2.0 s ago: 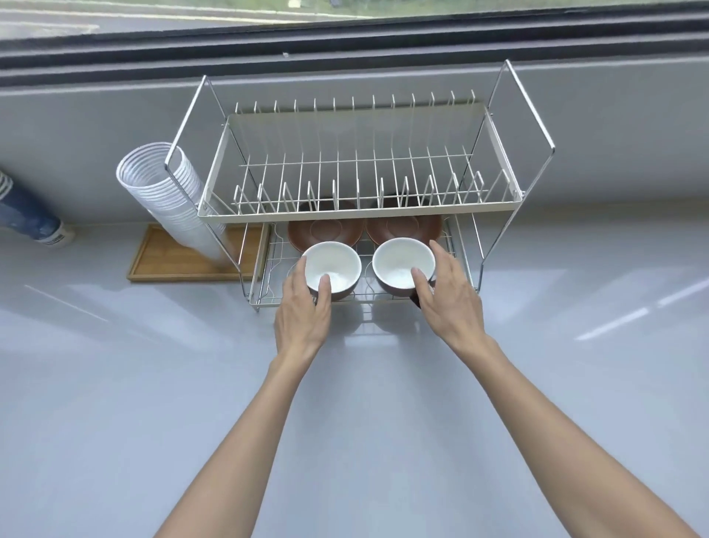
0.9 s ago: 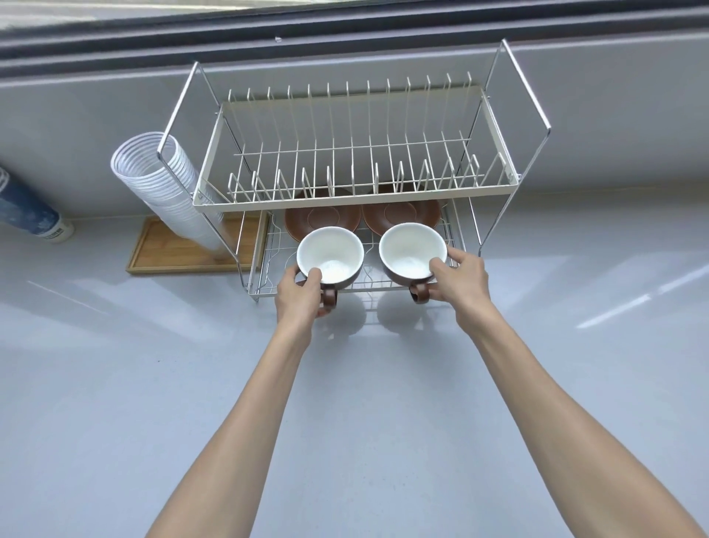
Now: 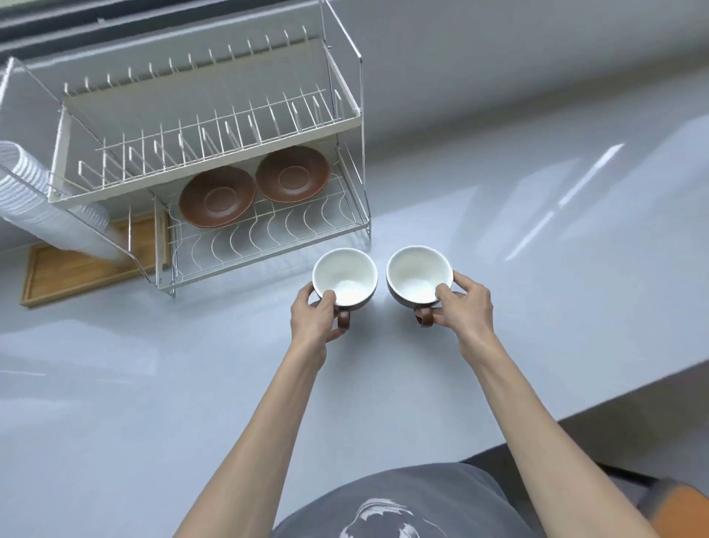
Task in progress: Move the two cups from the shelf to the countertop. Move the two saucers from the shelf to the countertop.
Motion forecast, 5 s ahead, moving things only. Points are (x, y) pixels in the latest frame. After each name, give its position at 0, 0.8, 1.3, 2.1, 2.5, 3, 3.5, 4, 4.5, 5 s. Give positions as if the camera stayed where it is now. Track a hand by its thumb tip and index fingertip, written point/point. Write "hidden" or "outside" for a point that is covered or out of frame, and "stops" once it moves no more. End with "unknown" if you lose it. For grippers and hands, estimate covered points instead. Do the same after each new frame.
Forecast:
brown cup with white inside: (345, 280) (433, 250) stops
brown cup with white inside: (419, 276) (505, 255) stops
left hand: (328, 300)/(325, 282) (417, 267)/(407, 253) (415, 267)/(408, 250) (412, 259)/(404, 249) (363, 255)/(354, 239) (262, 257)/(244, 234) (263, 208)/(245, 194) (270, 189)/(258, 184) (265, 170)/(251, 178) (265, 189)/(247, 192)
right hand: (444, 295)/(437, 272) (524, 279)/(523, 258) (521, 282)/(523, 263) (500, 269)/(519, 248) (416, 252)/(429, 229) (302, 246)/(312, 215) (288, 200)/(299, 174) (288, 171)/(302, 156) (295, 167)/(310, 162) (295, 166)/(310, 157)

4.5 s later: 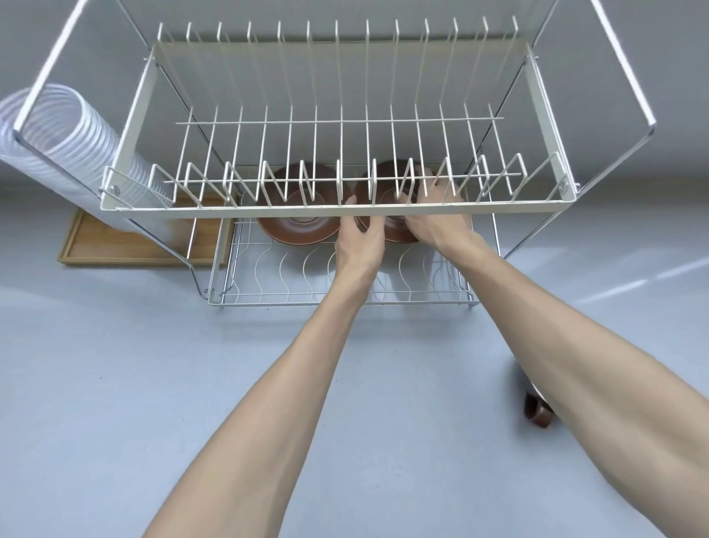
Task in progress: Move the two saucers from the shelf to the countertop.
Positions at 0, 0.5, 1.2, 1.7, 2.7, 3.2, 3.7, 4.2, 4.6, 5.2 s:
brown saucer: (397, 206) (400, 222) (397, 258) (398, 318) (506, 509) outside outside outside outside outside
left hand: (382, 201)/(356, 196) (373, 224)/(346, 212) (359, 267)/(328, 244) (355, 323)/(320, 282) (476, 497)/(450, 430) outside/(531, 471) outside/(541, 478) outside/(544, 496) (464, 493)/(463, 441) (305, 371)/(296, 325)
right hand: (413, 198)/(431, 191) (417, 199)/(435, 189) (421, 238)/(444, 215) (432, 305)/(452, 275) (554, 520)/(566, 492) outside outside outside (528, 496)/(564, 472) (364, 375)/(384, 333)

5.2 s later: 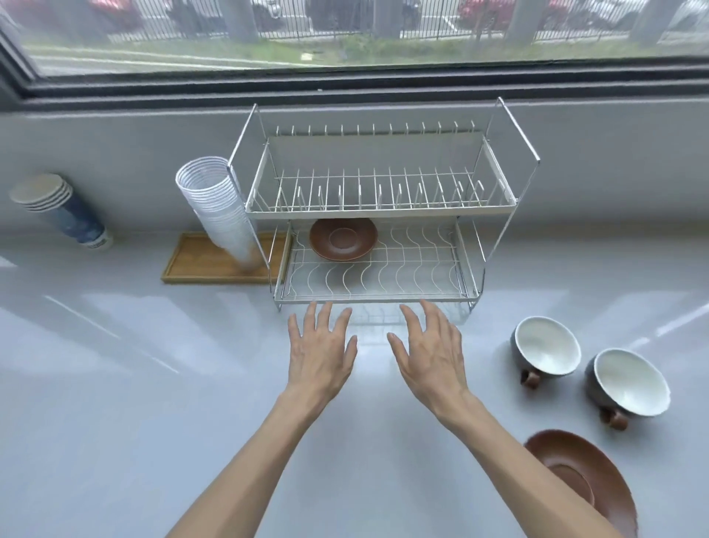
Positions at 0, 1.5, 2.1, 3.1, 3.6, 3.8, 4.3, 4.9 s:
brown saucer: (343, 237) (342, 239) (349, 255) (414, 363) (453, 427) (456, 433) (450, 433) (450, 429)
left hand: (352, 333)/(345, 305) (327, 223)/(305, 223) (332, 231)/(314, 234) (399, 334)/(376, 318) (445, 398)/(419, 372) (448, 404)/(422, 378) (444, 405)/(421, 381) (450, 413)/(432, 383)
right hand: (395, 334)/(407, 308) (353, 225)/(368, 219) (361, 236)/(371, 240) (443, 359)/(457, 344) (491, 433)/(501, 420) (494, 441)/(502, 427) (485, 442)/(494, 427) (478, 437)/(493, 419)

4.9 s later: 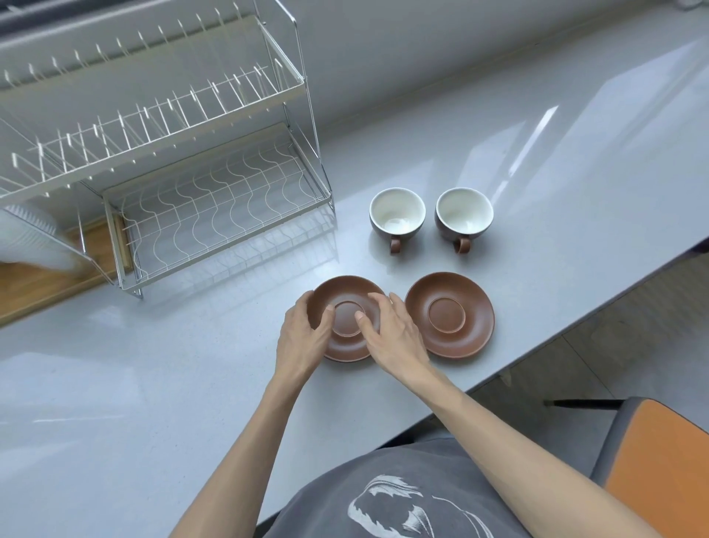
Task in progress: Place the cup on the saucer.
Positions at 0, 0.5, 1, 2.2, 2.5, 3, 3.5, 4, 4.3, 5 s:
brown cup with white inside: (464, 215) (464, 215) (464, 215) (467, 219) (474, 217) (472, 248) (457, 298) (455, 307) stops
left hand: (331, 305)/(313, 289) (385, 291)/(380, 262) (464, 235)/(456, 205) (468, 206)/(447, 183) (469, 208)/(453, 180) (462, 248)/(452, 210) (442, 306)/(435, 260) (440, 316)/(434, 270) (446, 313)/(438, 271) (398, 243)/(395, 220)
right hand: (360, 312)/(371, 291) (409, 288)/(421, 267) (483, 238)/(499, 220) (483, 209)/(492, 206) (494, 207)/(503, 202) (496, 241)/(505, 234) (480, 295)/(487, 286) (477, 306)/(484, 295) (477, 305)/(484, 293) (436, 237)/(450, 214)

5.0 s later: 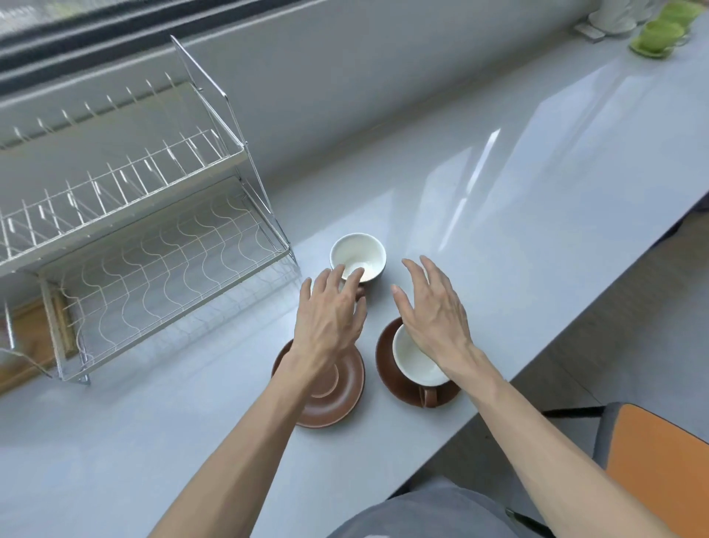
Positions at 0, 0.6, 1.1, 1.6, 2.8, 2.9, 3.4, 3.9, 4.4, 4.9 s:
brown cup with white inside: (358, 258) (358, 258) (358, 261) (346, 267) (308, 376) stops
left hand: (359, 296)/(355, 272) (350, 256)/(331, 240) (348, 262)/(335, 252) (333, 270)/(321, 256) (289, 391)/(288, 364) (287, 393)/(288, 365) (292, 387)/(288, 357) (295, 392)/(289, 362) (282, 377)/(268, 353) (274, 371)/(282, 363)
right hand: (397, 286)/(409, 260) (364, 254)/(375, 229) (366, 254)/(382, 241) (357, 259)/(370, 245) (320, 369)/(335, 342) (321, 368)/(336, 343) (324, 368)/(337, 343) (326, 374)/(338, 346) (327, 360)/(341, 328) (337, 344)/(334, 354)

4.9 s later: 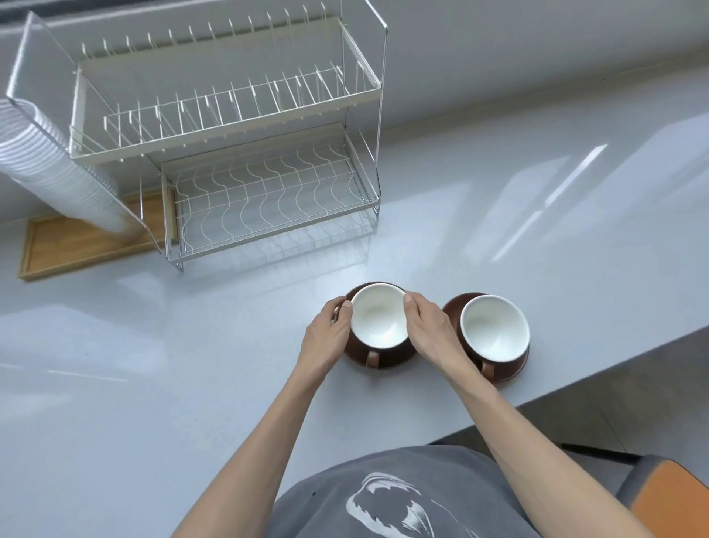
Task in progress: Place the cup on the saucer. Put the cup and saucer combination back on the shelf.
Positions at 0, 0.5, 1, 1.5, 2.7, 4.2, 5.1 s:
brown cup with white inside: (380, 317) (369, 305) (341, 264) (319, 201) (309, 157) (317, 156) (317, 156)
brown saucer: (378, 331) (371, 320) (346, 284) (327, 228) (317, 181) stops
left hand: (349, 300)/(352, 298) (334, 291)/(347, 297) (302, 258)/(313, 258) (282, 196)/(294, 197) (288, 158)/(291, 163) (445, 269)/(439, 238) (471, 313)/(455, 293)
right hand: (410, 295)/(400, 305) (395, 276)/(391, 296) (364, 231)/(362, 255) (341, 171)/(349, 191) (325, 130)/(321, 145) (479, 256)/(493, 229) (527, 323)/(522, 311)

